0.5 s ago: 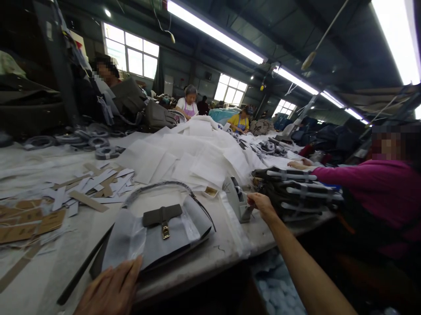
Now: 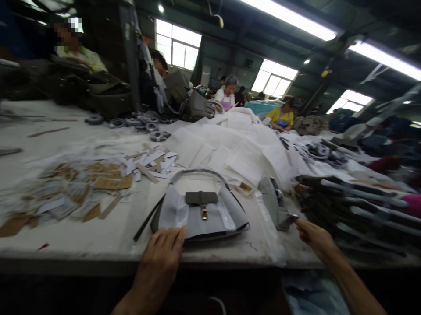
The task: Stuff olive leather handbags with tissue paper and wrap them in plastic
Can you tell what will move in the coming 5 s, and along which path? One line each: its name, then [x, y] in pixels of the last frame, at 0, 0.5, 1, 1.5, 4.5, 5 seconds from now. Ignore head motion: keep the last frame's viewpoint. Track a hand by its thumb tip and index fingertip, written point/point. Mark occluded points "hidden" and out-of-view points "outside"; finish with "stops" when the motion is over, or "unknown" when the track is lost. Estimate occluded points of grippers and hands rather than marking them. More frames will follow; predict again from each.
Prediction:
olive handbag with foam wrap and gold clasp: [199, 216] [199, 216] [199, 216] [199, 216] [221, 206] [215, 206]
strip of clear tape: [293, 219] [246, 212] [177, 222] [179, 215] hidden hidden
right hand: [293, 220]/[295, 224] [247, 214]/[249, 218] [179, 219]/[183, 213] [179, 200]/[177, 192] [183, 195]/[189, 176] unknown

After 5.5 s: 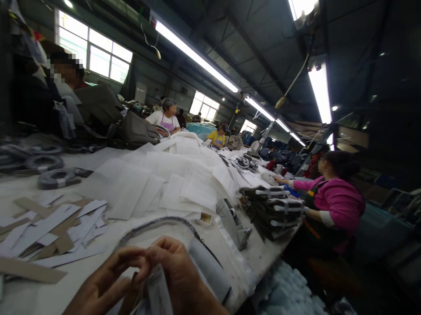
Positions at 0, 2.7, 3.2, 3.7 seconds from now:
olive handbag with foam wrap and gold clasp: [187, 284] [177, 285] [169, 292] [167, 298]
right hand: [155, 248]/[154, 256] [127, 281]/[127, 242] [132, 267]/[131, 240] [157, 246]/[159, 246]

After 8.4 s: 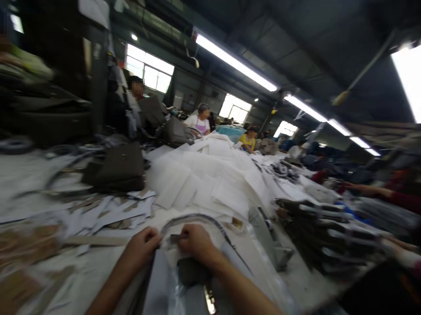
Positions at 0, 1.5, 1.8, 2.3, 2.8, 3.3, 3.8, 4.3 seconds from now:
olive handbag with foam wrap and gold clasp: [197, 287] [193, 294] [185, 310] [189, 302] [186, 307] [183, 282] [181, 275] hidden
right hand: [178, 247]/[179, 244] [150, 232]/[158, 234] [152, 237]/[149, 235] [157, 243]/[151, 239] [172, 275]/[168, 274] [177, 276]/[174, 276] [143, 218]/[139, 219] [153, 206]/[151, 203]

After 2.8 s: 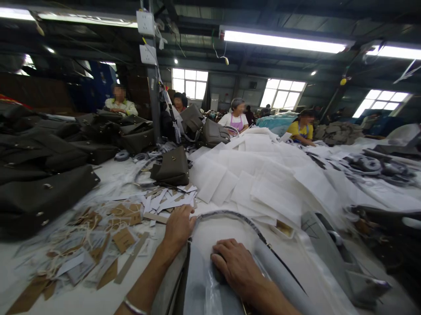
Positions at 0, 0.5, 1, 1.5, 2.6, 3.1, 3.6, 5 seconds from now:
olive handbag with foam wrap and gold clasp: [227, 287] [225, 266] [223, 259] hidden hidden hidden hidden [229, 281]
coiled shoulder strap in plastic: hidden hidden hidden hidden hidden hidden [180, 164] [213, 233]
unwrapped olive leather handbag: [172, 166] [172, 166] [172, 166] [172, 166] [160, 171] stops
left hand: [193, 218]/[195, 215] [197, 227]/[204, 218] [200, 224]/[205, 218] [200, 225]/[207, 223] [203, 220]/[207, 219] [207, 220]/[209, 221] [205, 222]/[210, 223] [210, 221]/[206, 221]
right hand: [214, 255]/[211, 253] [219, 258]/[217, 258] [191, 205]/[188, 206] [198, 197]/[197, 195] [178, 172]/[178, 175] [178, 174]/[180, 170] [181, 166]/[183, 164] [216, 222]/[214, 212]

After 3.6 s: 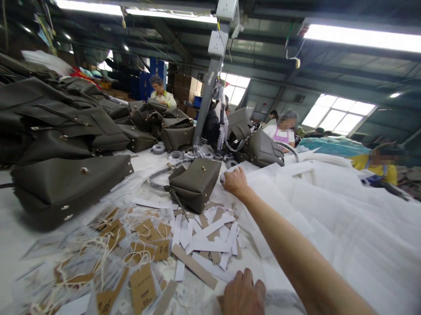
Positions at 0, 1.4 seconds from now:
coiled shoulder strap in plastic: [224, 179] outside
left hand: [257, 293]/[262, 295] [274, 305]/[264, 297]
right hand: [226, 183]/[227, 180] [279, 306]/[272, 279]

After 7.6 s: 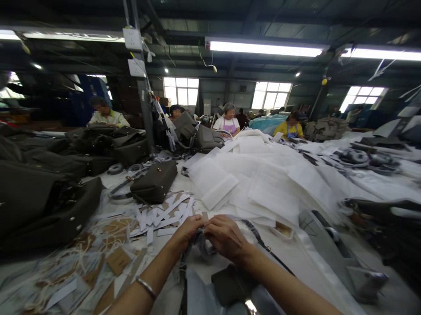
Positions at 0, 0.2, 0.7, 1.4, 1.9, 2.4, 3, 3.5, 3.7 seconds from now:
olive handbag with foam wrap and gold clasp: [234, 293] [232, 297] [237, 314] outside [236, 303] [234, 307] [234, 312] [232, 313] [230, 310]
coiled shoulder strap in plastic: [207, 244] [207, 247] [210, 273] [199, 258] [204, 239] [198, 253] [199, 260] [196, 261] [194, 260]
left hand: [210, 223]/[203, 225] [208, 224]/[201, 227] [205, 236]/[201, 240] [194, 235]/[192, 236] [194, 233]/[192, 235] [194, 236]/[190, 234] [197, 239]/[194, 237] stops
right hand: [208, 234]/[205, 237] [210, 231]/[209, 233] [216, 239]/[214, 242] [214, 250]/[207, 244] [208, 226]/[203, 222] [203, 238]/[200, 237] [209, 242]/[206, 247] [202, 267]/[198, 269] [200, 266]/[198, 267]

